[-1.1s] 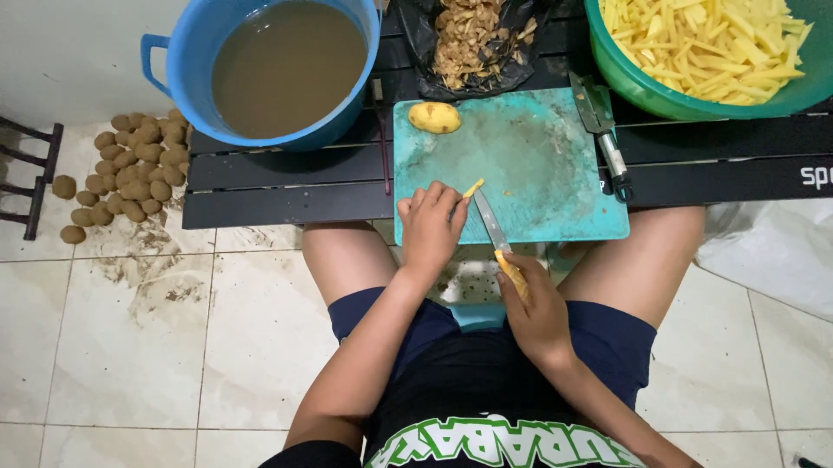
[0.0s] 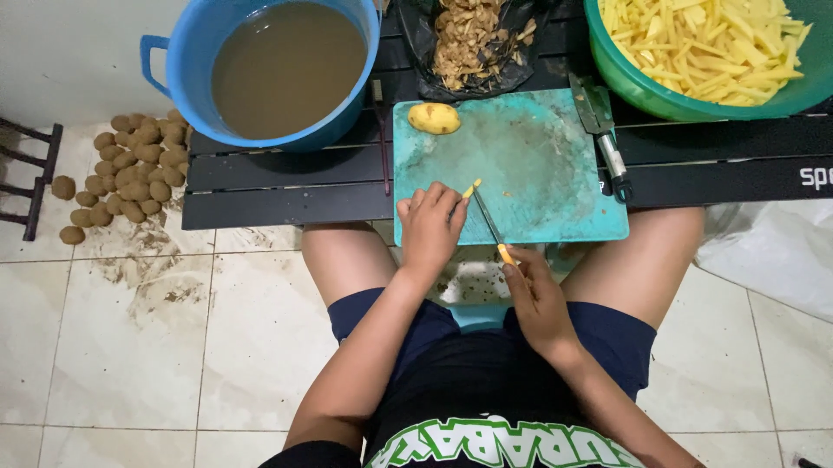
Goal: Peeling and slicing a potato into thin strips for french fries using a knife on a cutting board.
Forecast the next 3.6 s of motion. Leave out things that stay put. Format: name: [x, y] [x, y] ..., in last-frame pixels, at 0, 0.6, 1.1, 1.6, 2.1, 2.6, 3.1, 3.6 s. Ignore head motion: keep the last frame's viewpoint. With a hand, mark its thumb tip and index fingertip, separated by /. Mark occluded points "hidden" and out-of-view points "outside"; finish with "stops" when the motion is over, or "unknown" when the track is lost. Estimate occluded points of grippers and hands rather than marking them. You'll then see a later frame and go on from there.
knife with yellow-orange handle: [500, 243] [517, 239] [513, 243] [503, 244] [499, 248] [501, 247] [499, 247] [534, 252]
thin yellow potato strip: [470, 191] [472, 191] [471, 190] [470, 189] [469, 188] [468, 189] [462, 186] [457, 171]
left hand: [468, 201]/[459, 206] [469, 201]/[459, 206] [468, 198]/[458, 206] [468, 200]/[457, 204] [466, 200]/[457, 204] [465, 198]/[456, 204] [458, 195]/[453, 202] [450, 185]/[447, 184]
right hand: [514, 268]/[506, 252] [516, 263]/[520, 246] [520, 270]/[518, 251] [512, 268]/[510, 250] [511, 273]/[507, 257] [514, 272]/[509, 258] [508, 273]/[507, 259] [560, 265]/[549, 255]

